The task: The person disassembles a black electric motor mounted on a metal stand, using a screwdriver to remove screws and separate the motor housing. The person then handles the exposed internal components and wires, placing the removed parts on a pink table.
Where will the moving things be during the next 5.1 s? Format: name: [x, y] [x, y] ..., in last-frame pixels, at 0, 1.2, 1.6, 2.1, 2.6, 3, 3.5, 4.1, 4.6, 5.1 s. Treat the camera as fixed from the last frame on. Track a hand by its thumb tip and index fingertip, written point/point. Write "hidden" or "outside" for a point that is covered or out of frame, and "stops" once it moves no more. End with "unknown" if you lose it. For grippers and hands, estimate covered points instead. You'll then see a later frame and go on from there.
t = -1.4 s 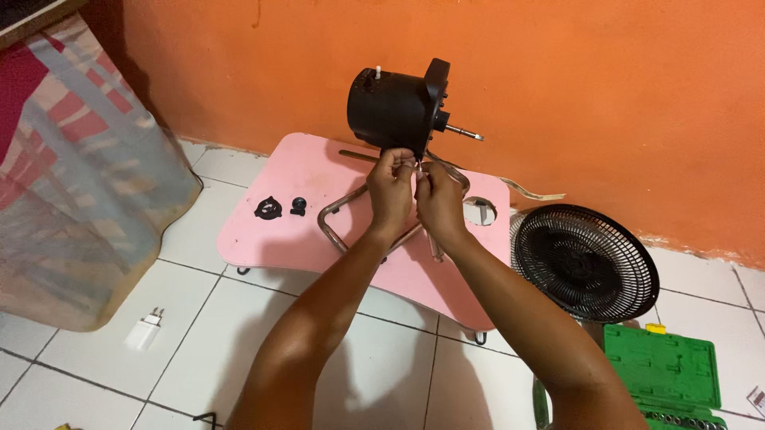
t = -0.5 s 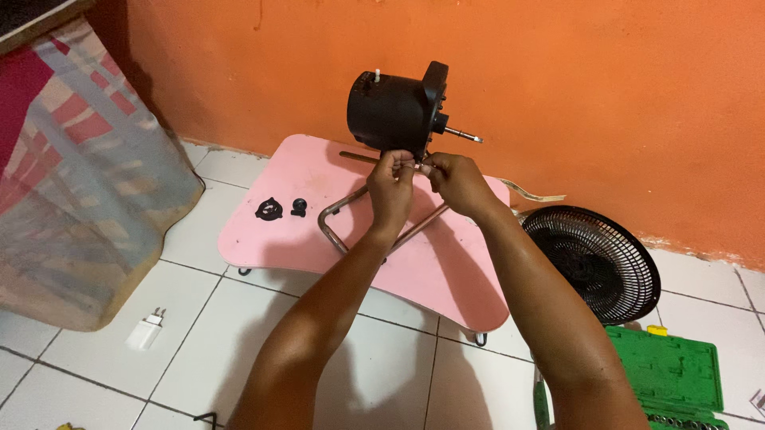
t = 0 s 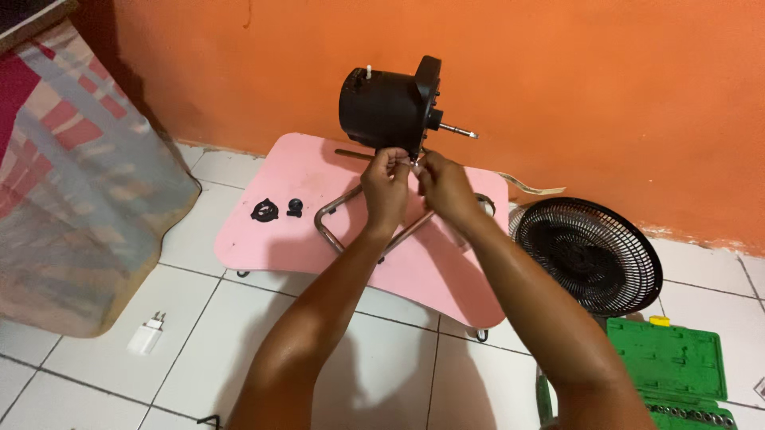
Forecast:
slim screwdriver: [440, 207] [448, 205] [421, 169] [461, 177] [434, 209] [416, 174] [423, 213] [422, 210] [421, 212] [418, 166]
left hand: [406, 160]/[406, 155] [405, 150]/[410, 163] [401, 157]/[407, 158] [405, 158]/[408, 157] [408, 164]/[409, 160] [386, 121]/[332, 106] [390, 115]/[343, 105] [390, 108]/[343, 109] stops

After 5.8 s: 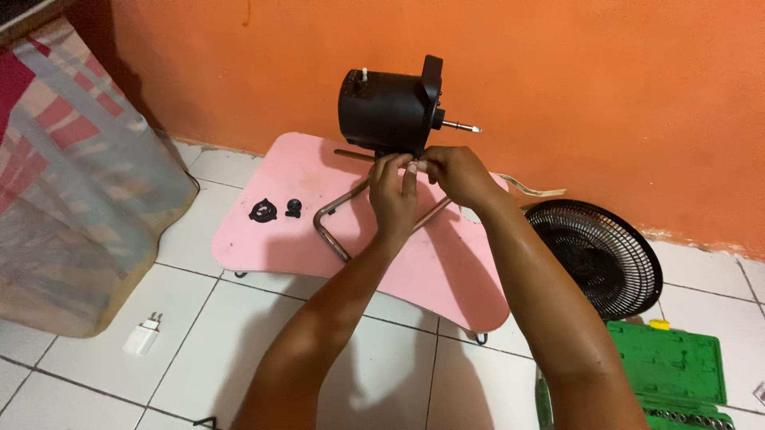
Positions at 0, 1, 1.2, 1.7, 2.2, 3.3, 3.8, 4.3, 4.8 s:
black fan motor on metal stand: [390, 115] [387, 117] [387, 115] [392, 114] [390, 112] [392, 105] [388, 111] [398, 108] [405, 110]
slim screwdriver: [423, 166] [466, 173] [469, 169] [468, 167] [464, 161] [452, 184] [448, 192] [450, 198] [450, 201]
left hand: [412, 165]/[409, 157] [419, 162]/[413, 160] [419, 163]/[414, 160] [423, 163]/[416, 158] [421, 159]/[414, 157] [427, 164]/[409, 152] [420, 162]/[407, 160] [388, 160]/[371, 134] [398, 153]/[381, 137]
right hand: [419, 164]/[424, 171] [424, 165]/[428, 163] [431, 166]/[427, 158] [430, 168]/[435, 160] [424, 161]/[430, 158] [427, 154]/[423, 147] [425, 141]/[422, 129] [431, 147]/[426, 139] [429, 155]/[428, 147]

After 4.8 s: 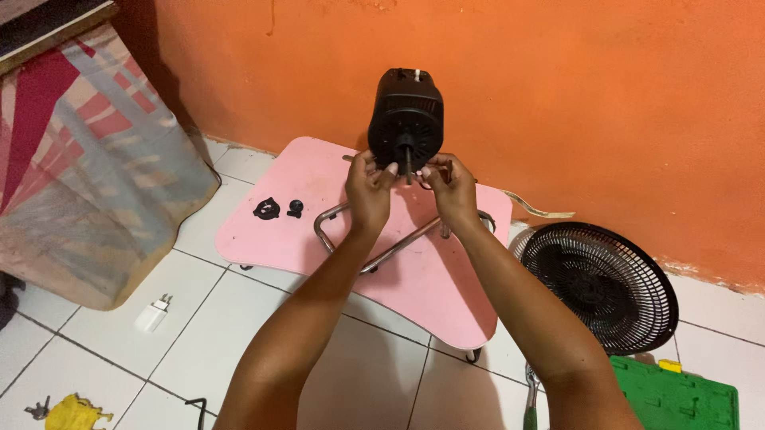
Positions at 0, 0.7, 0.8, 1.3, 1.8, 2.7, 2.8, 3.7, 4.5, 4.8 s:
black fan motor on metal stand: [405, 124] [398, 125] [399, 126] [408, 128] [407, 124] [391, 136] stops
slim screwdriver: [445, 215] [440, 213] [443, 214] [449, 215] [444, 213] [427, 229] [427, 227] [431, 224] [417, 193] [422, 189]
left hand: [395, 165]/[380, 149] [429, 241]/[414, 230] [425, 246]/[415, 236] [407, 251]/[407, 244] [404, 246]/[405, 240] [386, 204]/[367, 178] [389, 197]/[362, 165] [399, 187]/[356, 129] [400, 183]/[358, 128] [387, 182]/[337, 131]
right hand: [426, 169]/[426, 161] [426, 165]/[425, 150] [425, 166]/[425, 153] [431, 167]/[432, 162] [427, 163]/[429, 157] [405, 183]/[408, 180] [404, 184]/[406, 177] [403, 189]/[407, 180] [397, 188]/[405, 183] [394, 189]/[408, 183]

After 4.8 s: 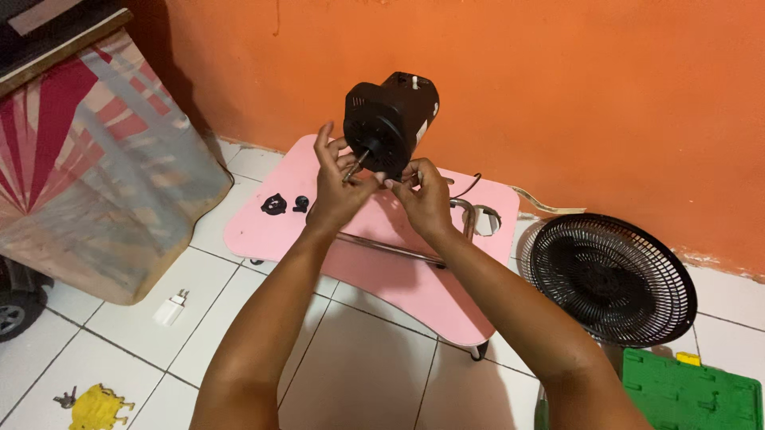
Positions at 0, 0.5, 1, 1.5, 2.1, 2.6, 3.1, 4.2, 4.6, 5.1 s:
black fan motor on metal stand: [390, 127] [383, 128] [385, 127] [390, 125] [415, 125] [418, 124] [422, 123] [415, 126] stops
left hand: [380, 175]/[330, 125] [352, 145]/[351, 150] [345, 159]/[355, 167] [370, 248]/[359, 238] [420, 242]/[412, 235] [395, 157]/[401, 159] [405, 161]/[409, 163] [410, 154]/[411, 172] stops
right hand: [389, 182]/[403, 175] [379, 181]/[400, 175] [399, 191]/[414, 177] [458, 224]/[471, 217] [424, 190]/[442, 167] [406, 178]/[445, 144] [409, 173]/[438, 147] [416, 176]/[431, 167] stops

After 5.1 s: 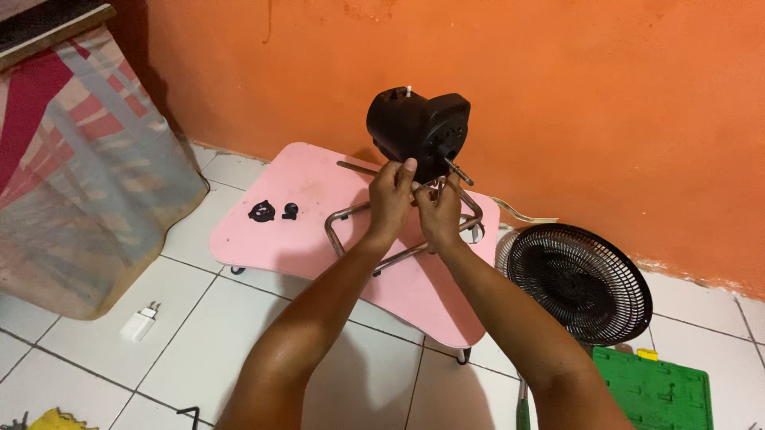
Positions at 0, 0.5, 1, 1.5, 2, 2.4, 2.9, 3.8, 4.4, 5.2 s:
slim screwdriver: hidden [443, 239] [469, 281] [462, 272] [445, 249] [434, 245] [420, 246] stops
left hand: [412, 160]/[413, 180] [403, 174]/[407, 171] [363, 221]/[361, 210] [353, 223]/[352, 216] [379, 209]/[374, 200] [406, 187]/[409, 190] [409, 194]/[414, 186] [418, 196]/[419, 188] stops
right hand: [415, 183]/[433, 176] [445, 198]/[443, 186] [436, 237]/[446, 240] [438, 232]/[456, 223] [438, 211]/[436, 204] [429, 206]/[435, 196] [417, 204]/[414, 207] [424, 205]/[422, 203] stops

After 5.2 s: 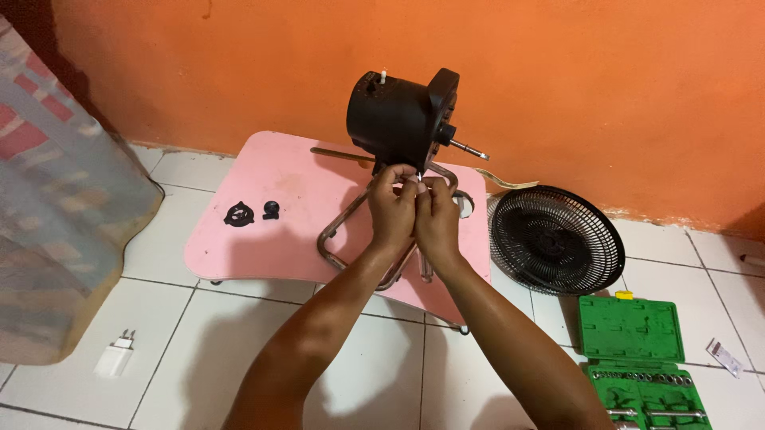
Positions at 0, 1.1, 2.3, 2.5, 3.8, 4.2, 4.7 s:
slim screwdriver: [423, 232] [438, 228] [429, 236] [424, 237] [432, 237] [422, 234] [416, 233]
left hand: [412, 178]/[413, 172] [412, 175]/[412, 169] [388, 109]/[347, 107] [390, 101]/[346, 108] stops

